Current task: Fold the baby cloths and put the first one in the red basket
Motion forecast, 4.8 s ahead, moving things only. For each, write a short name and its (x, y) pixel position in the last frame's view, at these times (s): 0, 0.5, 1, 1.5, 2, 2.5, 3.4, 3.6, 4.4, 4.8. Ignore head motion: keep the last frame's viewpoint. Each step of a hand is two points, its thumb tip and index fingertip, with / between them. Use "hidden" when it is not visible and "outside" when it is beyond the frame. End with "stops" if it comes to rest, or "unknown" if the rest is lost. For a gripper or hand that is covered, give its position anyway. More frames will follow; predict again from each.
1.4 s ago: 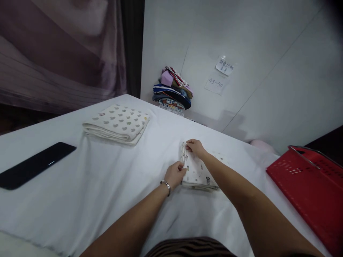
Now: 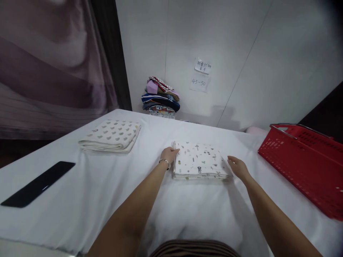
left hand: (178, 150)/(176, 154) (177, 151)/(174, 155) (179, 156)/(175, 162) (194, 167)/(192, 162) (199, 176)/(201, 170) (178, 177)/(188, 169) (184, 173)/(186, 170) (182, 174)/(185, 168) (178, 173)/(183, 169) (176, 170)/(183, 167)
right hand: (228, 160)/(226, 157) (224, 161)/(223, 159) (223, 162)/(222, 164) (238, 167)/(236, 170) (230, 181)/(225, 169) (232, 181)/(224, 169) (218, 177)/(213, 172) (210, 177)/(206, 170) (190, 174)/(187, 172) (190, 172)/(186, 170)

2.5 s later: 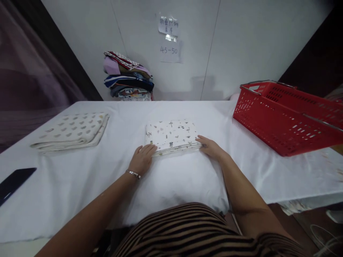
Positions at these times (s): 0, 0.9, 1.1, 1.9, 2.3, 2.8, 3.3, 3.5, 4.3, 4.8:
left hand: (148, 157)/(158, 148) (154, 153)/(158, 149) (152, 154)/(156, 147) (148, 154)/(154, 149) (145, 151)/(153, 147) (144, 156)/(150, 151) (148, 156)/(148, 157) (147, 157)/(147, 160) (145, 154)/(145, 159) (148, 153)/(148, 159)
right hand: (203, 149)/(195, 140) (188, 148)/(183, 145) (179, 150)/(176, 145) (160, 152)/(157, 151) (159, 150)/(155, 149) (159, 153)/(156, 153) (159, 156)/(156, 151) (157, 156)/(153, 150) (153, 150)/(151, 147) (153, 152)/(151, 151)

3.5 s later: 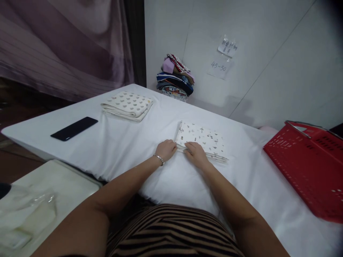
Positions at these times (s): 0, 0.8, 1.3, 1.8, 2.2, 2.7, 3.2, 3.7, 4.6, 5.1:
right hand: (185, 151)/(183, 144) (183, 144)/(181, 141) (183, 146)/(181, 144) (180, 150)/(181, 145) (183, 145)/(182, 142) (183, 144)/(183, 142) (182, 146)/(182, 145) (183, 143)/(184, 140) stops

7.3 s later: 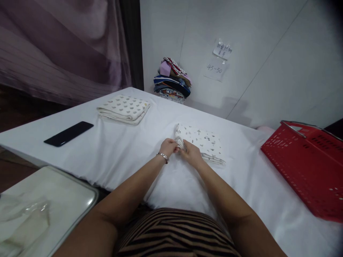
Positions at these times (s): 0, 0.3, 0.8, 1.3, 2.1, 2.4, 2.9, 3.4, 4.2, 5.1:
left hand: (178, 144)/(176, 141) (178, 143)/(177, 141) (178, 152)/(173, 153) (178, 152)/(175, 151) (175, 149)/(174, 147) (176, 147)/(173, 146) (175, 147)/(171, 144) (176, 146)/(170, 144) (175, 147)/(171, 144) (174, 148)/(171, 145)
right hand: (181, 149)/(182, 141) (181, 149)/(182, 141) (184, 144)/(183, 138) (183, 145)/(183, 138) (183, 146)/(183, 139) (181, 148)/(180, 143) (181, 150)/(177, 146) (178, 154)/(175, 146) (178, 146)/(174, 145) (176, 142)/(175, 146)

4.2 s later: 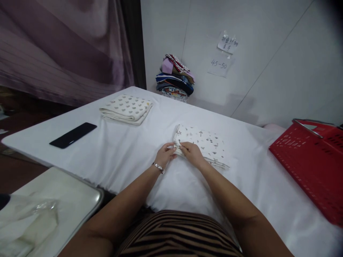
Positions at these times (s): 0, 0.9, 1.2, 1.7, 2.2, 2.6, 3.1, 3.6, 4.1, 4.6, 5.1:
right hand: (181, 147)/(177, 146) (179, 143)/(178, 147) (179, 146)/(179, 150) (180, 144)/(179, 147) (178, 149)/(178, 152) (177, 152)/(175, 150) (182, 156)/(180, 148) (240, 165)/(235, 165) (228, 167)/(226, 165) stops

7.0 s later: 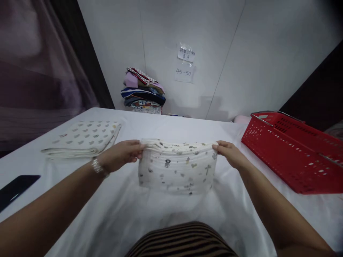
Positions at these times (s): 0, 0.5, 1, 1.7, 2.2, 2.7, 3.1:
left hand: (147, 148)/(143, 148) (160, 139)/(154, 145) (172, 141)/(172, 141) (172, 140)/(171, 143) (171, 141)/(171, 143) (168, 140)/(166, 143) (162, 136)/(162, 137)
right hand: (214, 146)/(213, 148) (196, 143)/(199, 148) (188, 145)/(186, 143) (187, 141)/(185, 140) (184, 141)/(183, 144) (182, 142)/(183, 145) (182, 144)/(181, 141)

